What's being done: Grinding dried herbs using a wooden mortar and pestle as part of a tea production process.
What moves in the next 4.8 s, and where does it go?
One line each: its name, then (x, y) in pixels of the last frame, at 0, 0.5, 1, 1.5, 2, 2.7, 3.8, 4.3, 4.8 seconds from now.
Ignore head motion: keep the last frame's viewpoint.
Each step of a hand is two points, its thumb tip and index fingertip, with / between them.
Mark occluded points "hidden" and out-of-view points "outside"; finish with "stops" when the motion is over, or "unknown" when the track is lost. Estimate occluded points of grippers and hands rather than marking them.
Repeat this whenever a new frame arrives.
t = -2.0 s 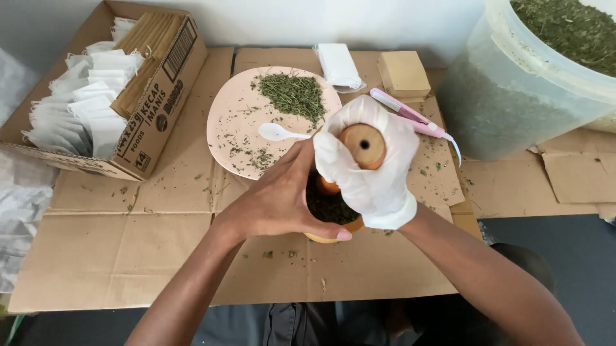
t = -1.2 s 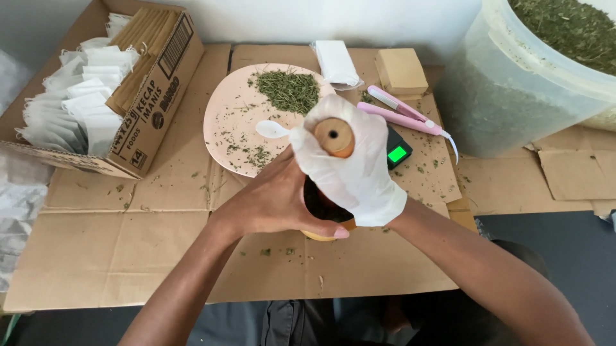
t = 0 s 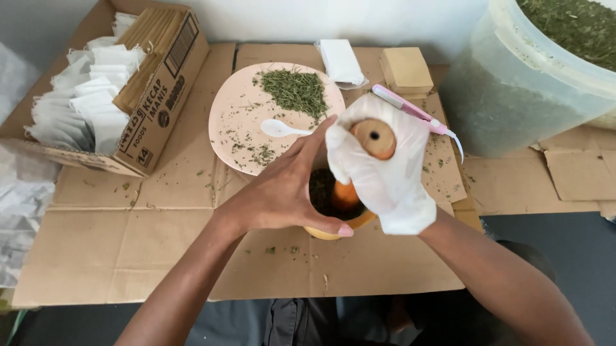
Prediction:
wooden pestle: (358, 169) (344, 172) (355, 163) (360, 161) (364, 148) (338, 149) (335, 152) (357, 172) (341, 159)
left hand: (352, 235)/(334, 113) (347, 238)/(339, 132) (349, 238)/(328, 117) (348, 238)/(333, 116) (346, 239)/(332, 116) (349, 236)/(327, 122) (349, 238)/(338, 138) (350, 237)/(333, 118) (350, 240)/(347, 153)
right hand: (329, 128)/(339, 143) (312, 131)/(320, 142) (324, 103)/(344, 129) (348, 113)/(353, 128) (359, 106)/(358, 116) (324, 90)/(336, 101) (284, 119)/(297, 132) (327, 136)/(339, 139) (294, 133)/(305, 141)

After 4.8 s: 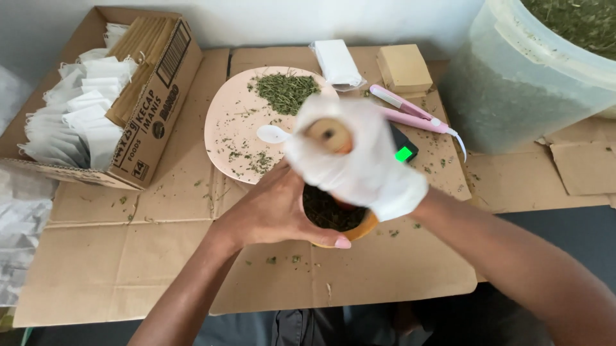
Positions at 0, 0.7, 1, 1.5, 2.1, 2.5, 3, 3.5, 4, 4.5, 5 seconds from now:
wooden pestle: (338, 164) (343, 173) (362, 169) (364, 156) (345, 160) (352, 159) (355, 149) (345, 153) (354, 177) (353, 172) (338, 185)
left hand: (351, 247)/(345, 155) (348, 242)/(330, 119) (346, 245)/(328, 119) (348, 245)/(327, 116) (350, 240)/(326, 116) (351, 245)/(328, 114) (348, 245)/(323, 116) (347, 241)/(333, 131) (353, 246)/(328, 118) (356, 247)/(333, 131) (352, 251)/(350, 179)
right hand: (287, 139)/(299, 146) (326, 131)/(336, 152) (339, 132)/(342, 154) (359, 94)/(369, 121) (320, 115)/(326, 127) (324, 104)/(334, 121) (332, 81)/(337, 98) (280, 116)/(297, 127) (318, 157)/(328, 171) (309, 143)/(318, 159) (286, 174)/(304, 176)

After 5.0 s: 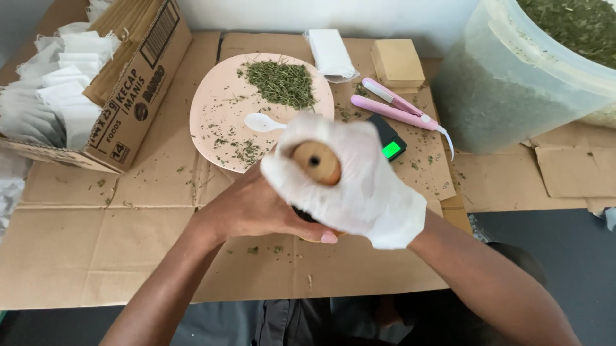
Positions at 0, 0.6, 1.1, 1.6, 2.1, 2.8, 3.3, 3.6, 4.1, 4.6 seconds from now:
wooden pestle: (320, 177) (345, 163) (351, 155) (345, 168) (325, 181) (320, 164) (318, 176) (342, 168) (336, 158) (352, 168)
left hand: (332, 245)/(335, 174) (339, 240)/(322, 129) (343, 240)/(323, 117) (340, 240)/(318, 115) (336, 245)/(325, 122) (338, 241)/(322, 126) (335, 247)/(329, 125) (337, 242)/(329, 130) (346, 244)/(330, 131) (347, 243)/(335, 122)
right hand: (266, 163)/(284, 167) (304, 114)/(322, 135) (314, 119)/(328, 144) (304, 142)/(324, 165) (282, 140)/(294, 156) (286, 122)/(295, 138) (278, 156)/(284, 167) (311, 131)/(309, 137) (294, 124)/(308, 139) (320, 133)/(343, 155)

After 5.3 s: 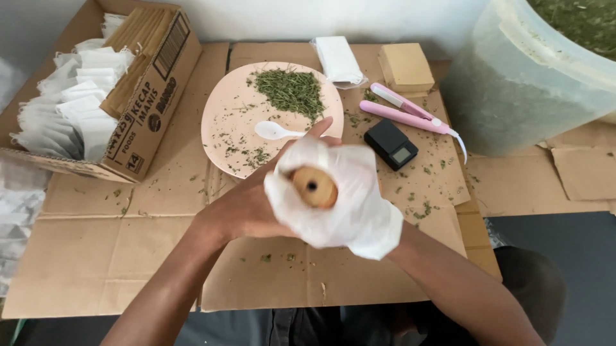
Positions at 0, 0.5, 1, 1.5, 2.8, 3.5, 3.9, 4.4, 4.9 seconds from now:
wooden pestle: (319, 191) (315, 174) (340, 160) (324, 167) (344, 180) (330, 171) (339, 168) (328, 172) (332, 180)
left hand: (335, 224)/(353, 150) (335, 247)/(348, 192) (340, 246)/(336, 130) (340, 244)/(333, 140) (339, 248)/(325, 117) (341, 241)/(328, 132) (339, 244)/(329, 140) (338, 247)/(342, 165) (339, 252)/(342, 168)
right hand: (270, 172)/(290, 189) (268, 147)/(280, 165) (313, 96)/(322, 120) (285, 122)/(290, 141) (304, 149)/(316, 164) (299, 125)/(307, 145) (305, 126)/(315, 140) (282, 137)/(296, 149) (286, 149)/(301, 166)

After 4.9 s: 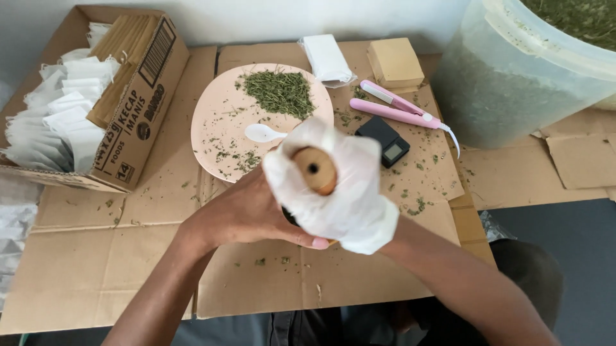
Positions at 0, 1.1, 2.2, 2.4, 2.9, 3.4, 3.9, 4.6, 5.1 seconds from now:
wooden pestle: (316, 182) (319, 168) (310, 186) (323, 157) (315, 161) (334, 164) (307, 198) (290, 206) (307, 193)
left hand: (328, 253)/(332, 168) (330, 244)/(314, 128) (327, 246)/(331, 157) (329, 242)/(312, 172) (331, 244)/(314, 133) (331, 244)/(308, 118) (319, 233)/(324, 140) (311, 221)/(312, 127) (321, 240)/(314, 129)
right hand: (269, 153)/(285, 169) (285, 105)/(293, 123) (261, 148)/(279, 168) (279, 129)/(285, 142) (286, 107)/(302, 130) (319, 97)/(340, 127) (261, 168)/(270, 175) (246, 187)/(256, 190) (258, 185)/(274, 195)

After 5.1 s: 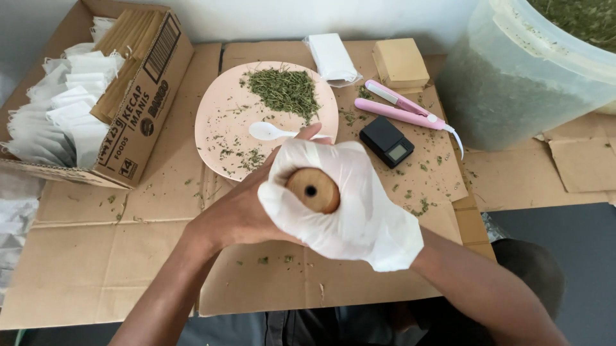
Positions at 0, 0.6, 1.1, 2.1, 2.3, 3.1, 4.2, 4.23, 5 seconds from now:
wooden pestle: (315, 194) (343, 185) (337, 184) (329, 178) (355, 193) (342, 180) (345, 161) (345, 164) (341, 155)
right hand: (265, 185)/(282, 196) (306, 161)/(315, 172) (297, 166)/(305, 183) (308, 128)/(316, 155) (323, 176)/(337, 191) (307, 140)/(310, 151) (310, 116)/(324, 139) (312, 117)/(323, 138) (362, 80)/(365, 101)

